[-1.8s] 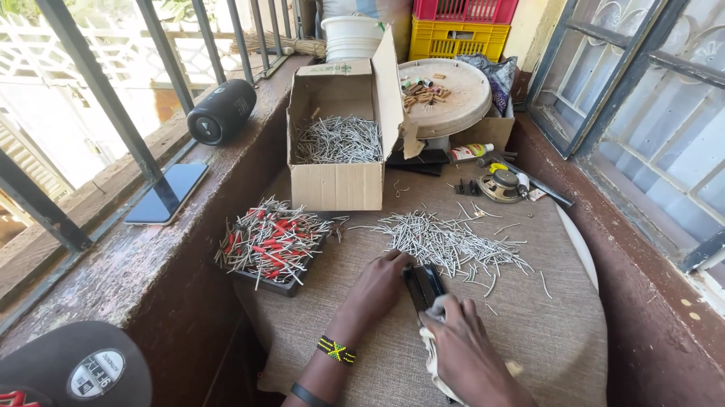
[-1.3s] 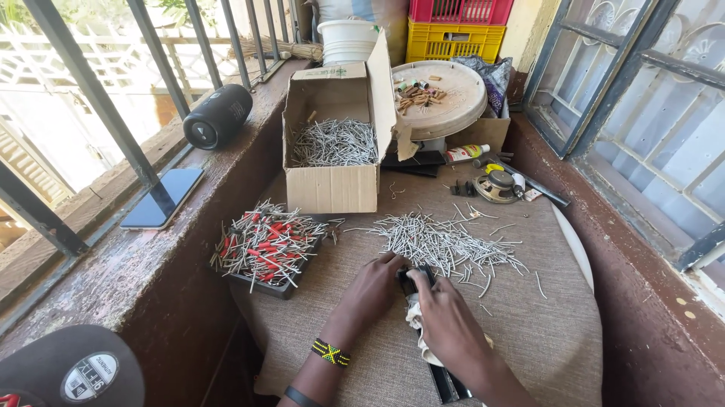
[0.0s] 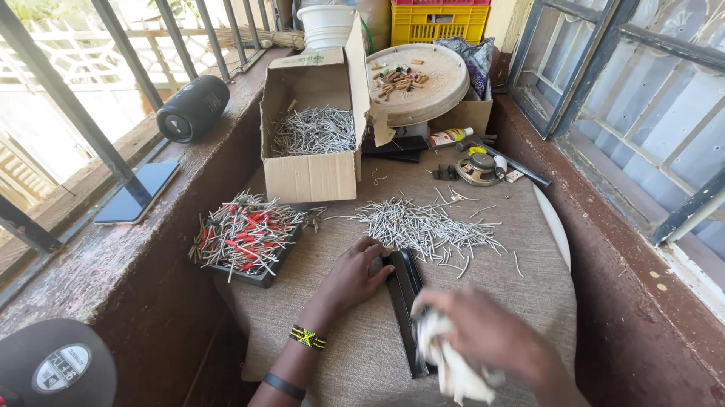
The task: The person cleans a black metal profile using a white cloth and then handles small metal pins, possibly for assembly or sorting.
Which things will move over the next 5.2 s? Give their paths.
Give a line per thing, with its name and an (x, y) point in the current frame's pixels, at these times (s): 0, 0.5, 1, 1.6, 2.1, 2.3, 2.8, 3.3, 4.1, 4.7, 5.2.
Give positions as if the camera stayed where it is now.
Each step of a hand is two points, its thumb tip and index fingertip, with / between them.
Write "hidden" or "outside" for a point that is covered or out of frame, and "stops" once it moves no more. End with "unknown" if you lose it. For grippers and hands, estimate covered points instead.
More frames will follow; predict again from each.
white cloth rag: (447, 356) (425, 365) (421, 314) (476, 372) (386, 340) (366, 328) (359, 321) (362, 292) (355, 340) (366, 314) (380, 302)
black metal profile: (408, 311) (409, 312) (403, 317) (396, 315) (361, 308) (360, 309) (359, 308) (358, 315) (358, 305) (369, 305) (363, 316)
left hand: (393, 268)/(393, 252) (401, 271)/(395, 252) (401, 270)/(395, 251) (384, 270)/(374, 241) (333, 265)/(345, 239) (344, 276)/(353, 251) (335, 296)/(347, 251) (344, 280)/(350, 253) (367, 276)/(364, 255) (401, 257)/(381, 243) (399, 258)/(380, 249)
right hand: (438, 344)/(413, 320) (433, 374)/(416, 343) (417, 283)/(405, 262) (474, 370)/(465, 351) (372, 321)/(362, 303) (362, 323)/(349, 311) (370, 332)/(349, 311) (388, 297)/(351, 294) (347, 346)/(329, 343) (384, 316)/(346, 317) (419, 301)/(363, 291)

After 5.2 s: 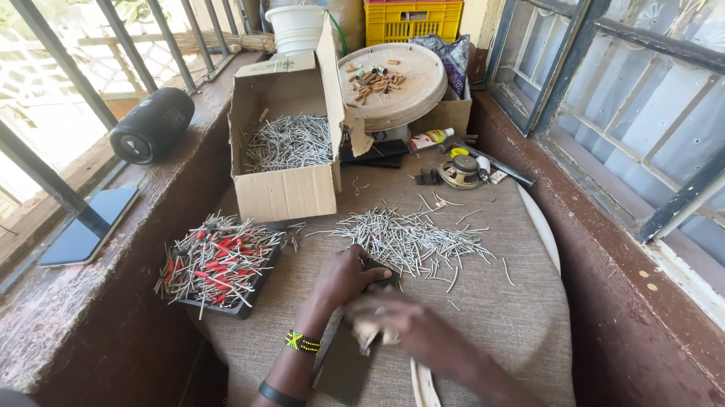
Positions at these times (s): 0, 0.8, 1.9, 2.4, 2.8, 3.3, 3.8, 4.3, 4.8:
white cloth rag: (369, 328) (369, 363) hidden hidden hidden (479, 320) (382, 344) (372, 360) (386, 313)
black metal profile: (353, 337) (359, 318) (505, 232) stops
black metal profile: (381, 149) (381, 149) (381, 149) (386, 142) (391, 157) (385, 310) (386, 323) (386, 330) (386, 337)
left hand: (387, 274)/(367, 264) (390, 269)/(361, 270) (434, 165)/(425, 156) (373, 159)/(365, 146) (398, 182)/(367, 165) (383, 333)/(359, 327) (368, 302)/(380, 271) (352, 299)/(379, 273) (376, 335)/(365, 254)
right hand: (411, 324)/(350, 319) (418, 350)/(366, 342) unknown

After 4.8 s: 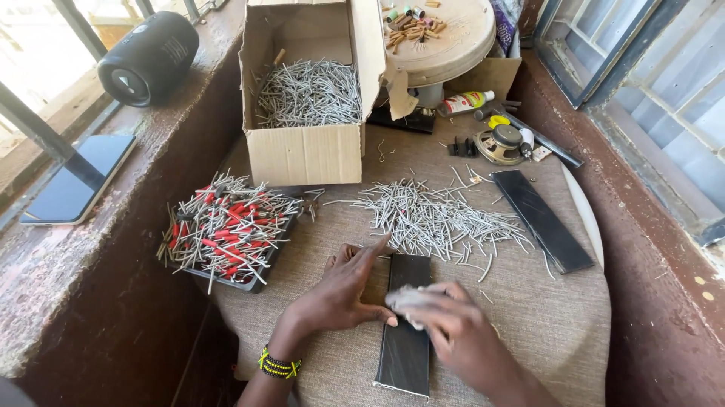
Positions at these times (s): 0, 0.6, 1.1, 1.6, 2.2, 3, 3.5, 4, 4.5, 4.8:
white cloth rag: (410, 303) (407, 260) (399, 276) (406, 283) (437, 292) (394, 363) (396, 367) (396, 357) (419, 336) (481, 336)
left hand: (396, 324)/(389, 234) (398, 327)/(386, 231) (394, 327)/(389, 238) (394, 326)/(389, 240) (397, 325)/(395, 243) (394, 282)/(409, 270) (398, 293)/(407, 269) (392, 283)/(406, 266) (395, 283)/(409, 266) (444, 282)/(399, 239)
right hand: (417, 322)/(392, 304) (417, 273)/(397, 255) (408, 299)/(385, 273) (416, 305)/(389, 281) (443, 289)/(417, 261) (395, 395)/(379, 380) (403, 406)/(381, 383) (384, 390)/(372, 382) (430, 351)/(400, 349) (486, 350)/(459, 324)

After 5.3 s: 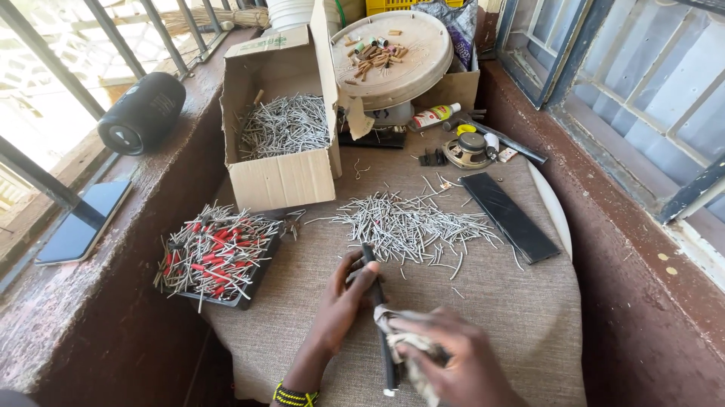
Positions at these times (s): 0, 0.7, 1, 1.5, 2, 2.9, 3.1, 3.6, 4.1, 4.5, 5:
white cloth rag: (412, 343) (373, 371) (366, 306) outside (391, 345) (334, 261) (346, 284) (354, 243) (361, 365) (348, 303) (365, 263)
black metal profile: (381, 317) (349, 326) (353, 325) (351, 324) (350, 325) (355, 328) (351, 333) (356, 326) (353, 317) (347, 330) (359, 326)
left hand: (375, 268)/(376, 254) (317, 271)/(346, 251) (323, 274)/(350, 257) (314, 272)/(347, 248) (317, 276)/(338, 246) (321, 271)/(357, 280) (321, 272)/(345, 242) (321, 270)/(350, 245) (321, 275)/(346, 247) (324, 274)/(362, 264) (324, 272)/(340, 253)
right hand: (400, 352)/(394, 316) (370, 394)/(350, 367) (358, 284)/(345, 261) outside (377, 352)/(362, 321) (368, 273)/(334, 238) (370, 317)/(344, 285) (357, 250)/(365, 216) (376, 387)/(358, 347) (369, 326)/(350, 305) (372, 266)/(378, 243)

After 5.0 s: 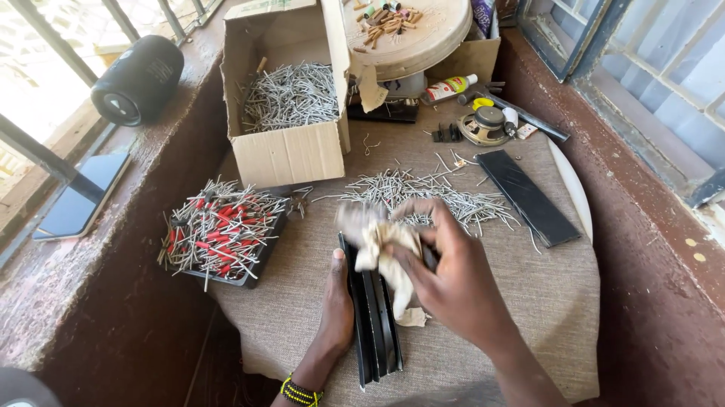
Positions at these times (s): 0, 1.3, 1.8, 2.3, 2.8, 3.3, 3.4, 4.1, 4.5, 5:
white cloth rag: (383, 246) (390, 311) (390, 348) (467, 312) (416, 330) (389, 262) (390, 290) (396, 323) (489, 322) (478, 312)
black metal profile: (372, 309) (375, 279) (375, 287) (378, 287) (378, 288) (377, 292) (368, 288) (358, 279) (408, 240) (511, 175)
left hand: (336, 254)/(351, 233) (346, 235)/(382, 234) (341, 239)/(383, 234) (341, 235)/(387, 233) (350, 233)/(391, 239) (352, 236)/(369, 256) (342, 236)/(369, 245) (336, 228)/(393, 222) (396, 183)/(415, 212) (490, 158)/(482, 155)
right hand: (389, 249)/(397, 225) (378, 317)/(377, 302) (391, 359)/(377, 338) (466, 316)/(473, 267) (411, 380)/(385, 318) (387, 275)/(383, 243) (381, 299)/(381, 271) (395, 346)/(383, 322) (500, 323)/(492, 296) (486, 329)/(476, 312)

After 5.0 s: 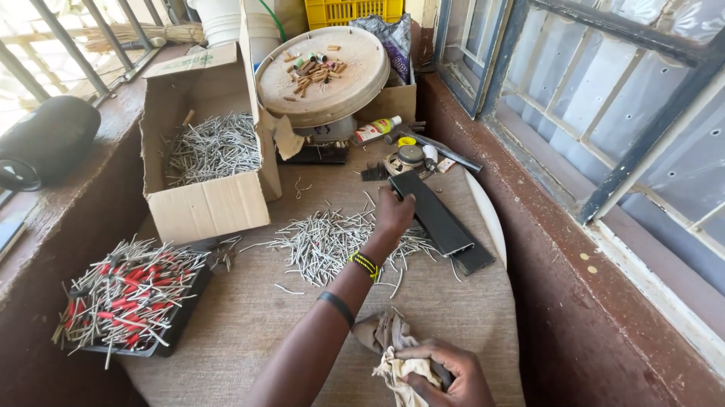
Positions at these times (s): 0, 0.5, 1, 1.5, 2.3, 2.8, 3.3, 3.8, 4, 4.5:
white cloth rag: (397, 356) (394, 349) (382, 336) (387, 339) (425, 368) (412, 384) (335, 343) (348, 393) (342, 350) (322, 386)
black metal profile: (315, 154) (315, 154) (317, 155) (319, 131) (328, 316) (322, 336) (315, 343) (322, 337) (321, 339) (320, 330)
left hand: (410, 197)/(404, 194) (346, 182)/(362, 176) (333, 167)/(340, 150) (339, 152)/(354, 135) (327, 232)/(336, 225) (311, 255)/(332, 252) (302, 247)/(330, 267) (299, 245)/(333, 262) (302, 246)/(334, 262) (296, 244)/(331, 257)
right hand: (403, 375)/(396, 356) (397, 371)/(395, 354) (416, 351)/(401, 335) (401, 370)/(387, 357) (446, 381)/(439, 345) (429, 378)/(438, 358) (328, 328)/(317, 302) outside (331, 336)/(338, 316) (327, 400)/(301, 402)

